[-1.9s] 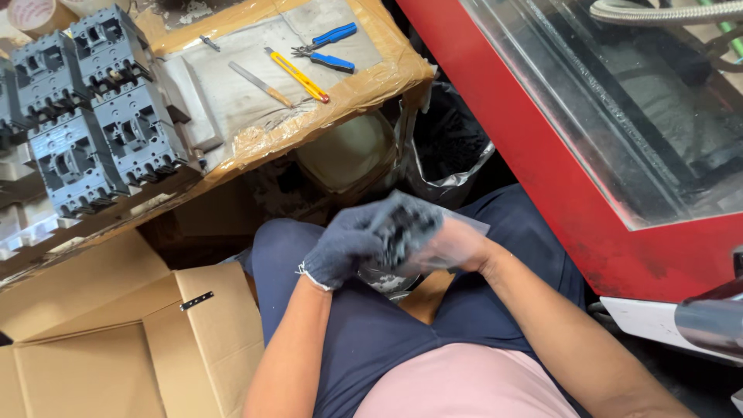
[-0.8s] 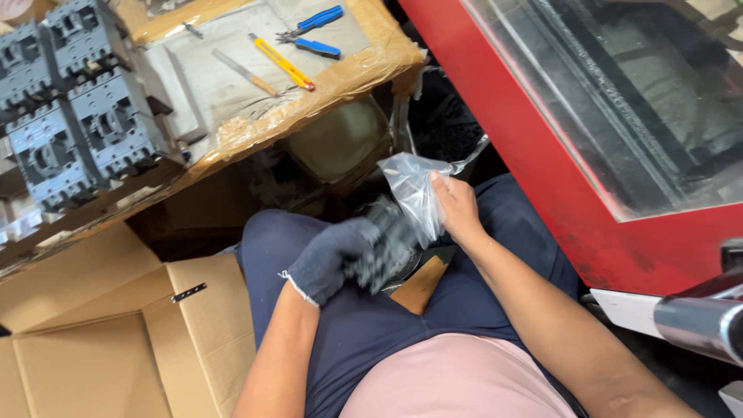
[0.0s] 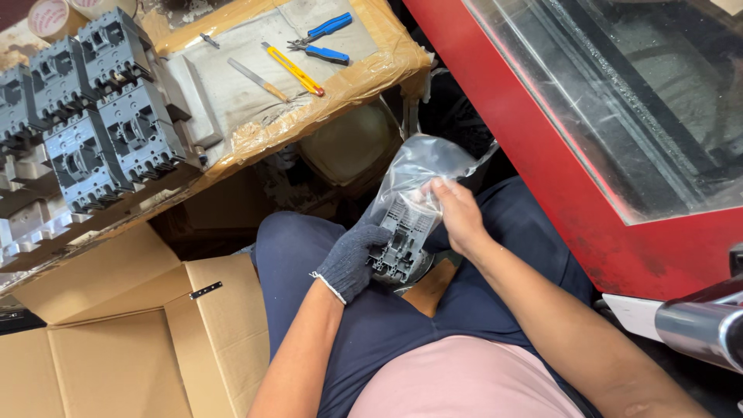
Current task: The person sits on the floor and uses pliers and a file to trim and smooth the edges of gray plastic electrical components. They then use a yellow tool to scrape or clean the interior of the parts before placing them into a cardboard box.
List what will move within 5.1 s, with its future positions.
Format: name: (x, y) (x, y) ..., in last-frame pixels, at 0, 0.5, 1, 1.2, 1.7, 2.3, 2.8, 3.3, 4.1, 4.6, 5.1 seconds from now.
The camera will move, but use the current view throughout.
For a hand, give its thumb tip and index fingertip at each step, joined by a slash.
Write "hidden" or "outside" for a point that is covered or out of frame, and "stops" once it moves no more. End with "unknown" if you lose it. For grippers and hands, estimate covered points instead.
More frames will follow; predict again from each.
gray plastic breaker housing: (402, 238) (386, 229) (387, 234) (392, 226) (420, 207) (409, 262) (398, 242) (390, 211) (150, 327) (190, 321) (190, 338)
clear plastic bag: (418, 186) (392, 184) (401, 177) (401, 188) (419, 205) (408, 256) (399, 244) (390, 211) (150, 327) (178, 331) (190, 338)
left hand: (388, 233)/(399, 206) (382, 222)/(386, 199) (387, 223)/(389, 202) (381, 214)/(392, 202) (388, 223)/(393, 213) (382, 216)/(389, 203) (374, 216)/(378, 196) (393, 225)/(371, 193) (174, 305)/(174, 298) (210, 284)/(212, 272) (158, 291)/(156, 283)
right hand: (438, 181)/(423, 193) (406, 224)/(417, 193) (402, 228)/(412, 228) (408, 217)/(418, 219) (433, 189)/(440, 198) (417, 203)/(406, 208) (401, 234)/(378, 243) (392, 253)/(409, 203) (399, 241)/(398, 232) (400, 239)/(401, 232) (410, 220)/(408, 212)

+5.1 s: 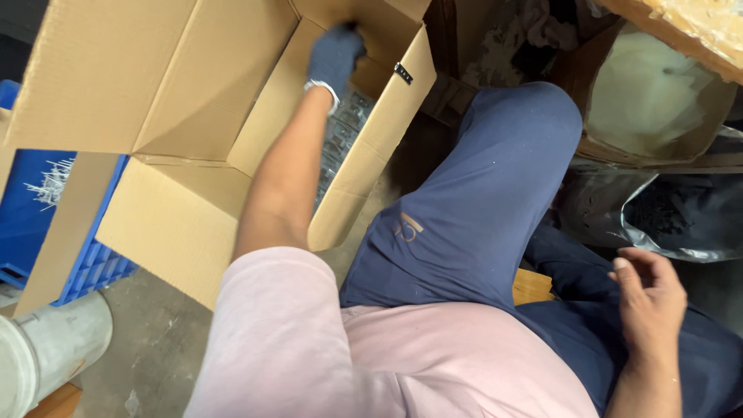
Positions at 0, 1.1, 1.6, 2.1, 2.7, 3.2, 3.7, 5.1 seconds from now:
left hand: (364, 43)/(367, 34) (563, 293)/(558, 286) (562, 284)/(555, 277) (563, 282)/(556, 275) (559, 294)/(553, 287) (563, 297)/(557, 291) (596, 286)/(589, 278) (607, 274)/(600, 266)
right hand: (619, 262)/(624, 254) (595, 240)/(593, 246) (587, 229)/(577, 224) (579, 230)/(571, 226) (592, 245)/(582, 242) (592, 243)/(582, 240) (608, 238)/(591, 232) (619, 219)/(606, 218)

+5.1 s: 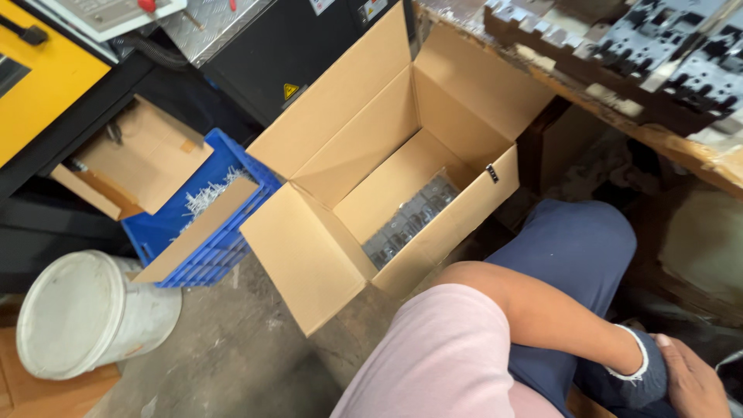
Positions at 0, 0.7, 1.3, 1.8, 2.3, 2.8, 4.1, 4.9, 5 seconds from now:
left hand: (652, 389)/(645, 381) (658, 390)/(653, 382) (616, 404)/(614, 401) (606, 403)/(602, 400) (602, 401)/(600, 397) (594, 399)/(592, 395) unknown
right hand: (664, 338)/(653, 337) (656, 331)/(641, 330) (633, 346)/(623, 347) (627, 337)/(617, 338) (626, 344)/(618, 346) (626, 346)/(616, 348) (613, 343)/(608, 357) (619, 323)/(606, 340) (615, 318)/(602, 335)

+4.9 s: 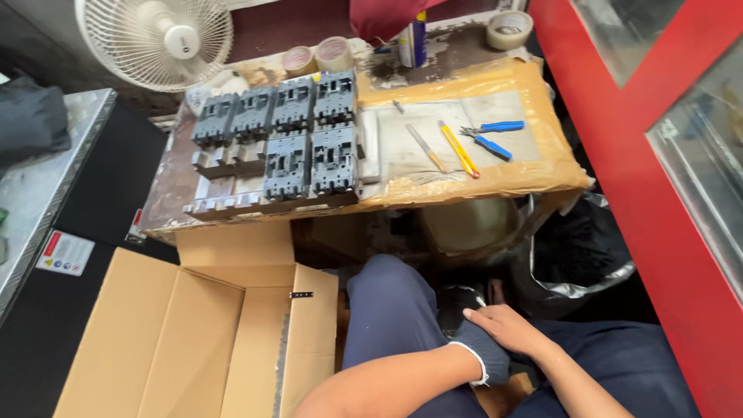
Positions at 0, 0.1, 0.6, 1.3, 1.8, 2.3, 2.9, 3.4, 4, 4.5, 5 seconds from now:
right hand: (468, 313)/(476, 329) (463, 311)/(471, 326) (474, 316)/(483, 339) (473, 319)/(478, 326) (473, 321)/(478, 328) (472, 322)/(476, 327) (471, 322)/(475, 327) (469, 322)/(475, 328) (469, 322)/(474, 327) (468, 326)/(474, 331) (575, 371)/(555, 355)

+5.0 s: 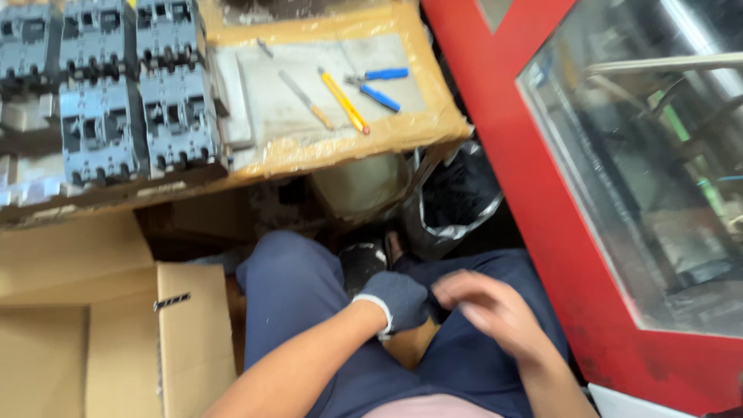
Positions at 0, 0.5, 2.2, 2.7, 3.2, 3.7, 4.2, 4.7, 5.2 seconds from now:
red sliding machine door with window: (639, 186) outside outside outside outside (618, 244) stops
gray plastic breaker housing: hidden hidden hidden outside (447, 322) (409, 298) (369, 272) (367, 263) (380, 264)
blue-handled cutting pliers: (376, 85) (376, 85) (376, 85) (376, 85) (376, 85) (376, 85) (376, 85) (440, 133) (421, 302)
thin gray plastic sprue: hidden hidden hidden hidden hidden hidden (407, 273) (403, 257) (408, 268)
left hand: (422, 313)/(415, 308) (427, 317)/(433, 291) (641, 26)/outside (663, 10)/(646, 3) (736, 244)/outside (565, 384)/(560, 289) (385, 270)/(366, 225) (377, 251)/(369, 214) (367, 240)/(386, 212)
right hand: (471, 314)/(453, 301) outside/(698, 388) unknown

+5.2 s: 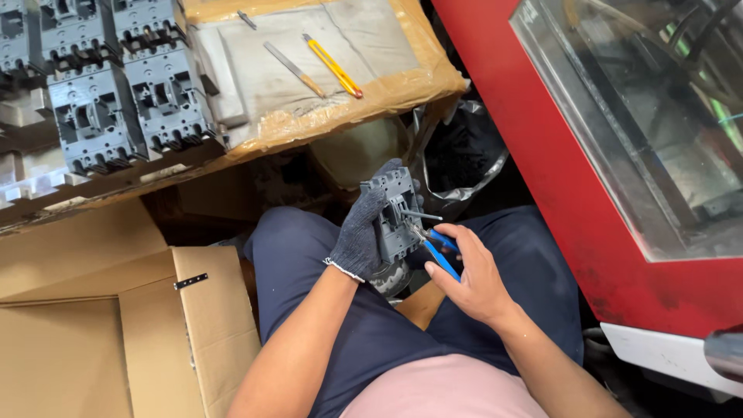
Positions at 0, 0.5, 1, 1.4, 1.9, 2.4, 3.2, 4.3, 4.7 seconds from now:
gray plastic breaker housing: (395, 215) (396, 219) (416, 247) (443, 246) (385, 207) (402, 214) (382, 202) (360, 203) (293, 76)
blue-handled cutting pliers: (437, 248) (428, 253) (458, 208) (466, 208) (430, 247) (437, 256) (455, 219) (384, 38) (384, 38)
metal file with tan handle: (295, 70) (295, 70) (295, 70) (295, 70) (295, 70) (295, 70) (295, 70) (379, 142) (414, 172)
thin gray plastic sprue: (423, 216) (427, 244) (451, 247) (487, 250) (419, 221) (432, 243) hidden hidden hidden
left hand: (379, 191)/(397, 164) (410, 228)/(402, 182) (408, 217)/(425, 207) (428, 255)/(422, 212) (375, 216)/(397, 182) (409, 234)/(403, 184) (372, 194)/(383, 177) (360, 194)/(366, 182) (310, 88)/(302, 61)
right hand: (432, 265)/(440, 230) (421, 265)/(429, 241) (456, 221)/(455, 206) (473, 207)/(462, 209) (420, 265)/(426, 233) (428, 268)/(431, 236) (458, 211)/(448, 211) (357, 80)/(350, 62) (419, 186)/(403, 185)

